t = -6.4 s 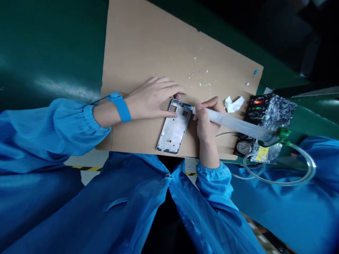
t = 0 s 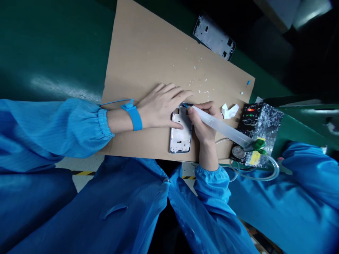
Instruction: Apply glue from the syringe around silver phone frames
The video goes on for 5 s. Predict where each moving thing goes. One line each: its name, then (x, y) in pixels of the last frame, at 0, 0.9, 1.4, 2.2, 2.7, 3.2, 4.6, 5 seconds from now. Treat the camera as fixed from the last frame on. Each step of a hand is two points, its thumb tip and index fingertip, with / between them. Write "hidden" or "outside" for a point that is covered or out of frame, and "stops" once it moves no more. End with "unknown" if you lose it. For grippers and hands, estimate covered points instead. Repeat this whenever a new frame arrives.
glue syringe with green cap: (222, 127) (224, 128) (226, 128) (228, 128) stops

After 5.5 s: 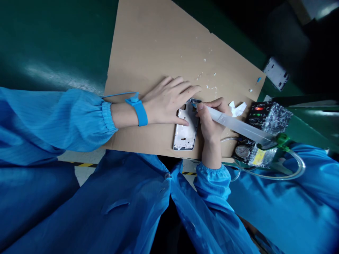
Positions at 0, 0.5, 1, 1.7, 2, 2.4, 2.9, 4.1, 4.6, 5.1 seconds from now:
glue syringe with green cap: (238, 126) (238, 126) (237, 126) (235, 126) (235, 125) (252, 131) (253, 134) (233, 148) (232, 148) (239, 155)
silver phone frame: (186, 125) (186, 125) (186, 125) (186, 125) (186, 125) (183, 121) (221, 101) (291, 30) stops
silver phone frame: hidden hidden hidden hidden hidden hidden hidden hidden outside (251, 129)
left hand: (189, 123)/(201, 91) (189, 122)/(201, 90) (189, 123)/(201, 91) (189, 123)/(200, 91) (190, 123)/(200, 91) (185, 113)/(199, 82) (176, 133)/(162, 131) unknown
right hand: (199, 103)/(203, 110) (199, 102)/(203, 109) (199, 102)/(203, 109) (198, 101)/(203, 107) (199, 101)/(203, 107) (224, 101)/(218, 110) (237, 100)/(223, 110) (237, 123)/(236, 124) (234, 125)/(232, 130) (231, 123)/(231, 127)

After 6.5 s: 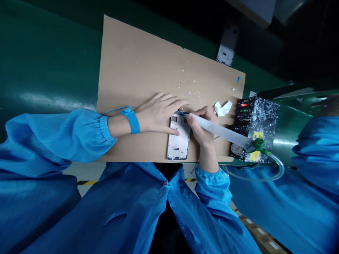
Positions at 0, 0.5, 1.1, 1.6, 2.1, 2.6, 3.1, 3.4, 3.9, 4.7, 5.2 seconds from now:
glue syringe with green cap: (222, 131) (223, 131) (225, 131) (226, 131) (227, 130) (228, 130) stops

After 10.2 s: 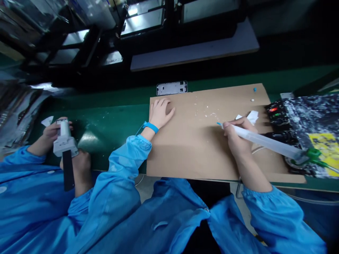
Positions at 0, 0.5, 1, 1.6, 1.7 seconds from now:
right hand: (223, 122)/(228, 127) (241, 121)/(246, 122) (246, 127)/(253, 132) stops

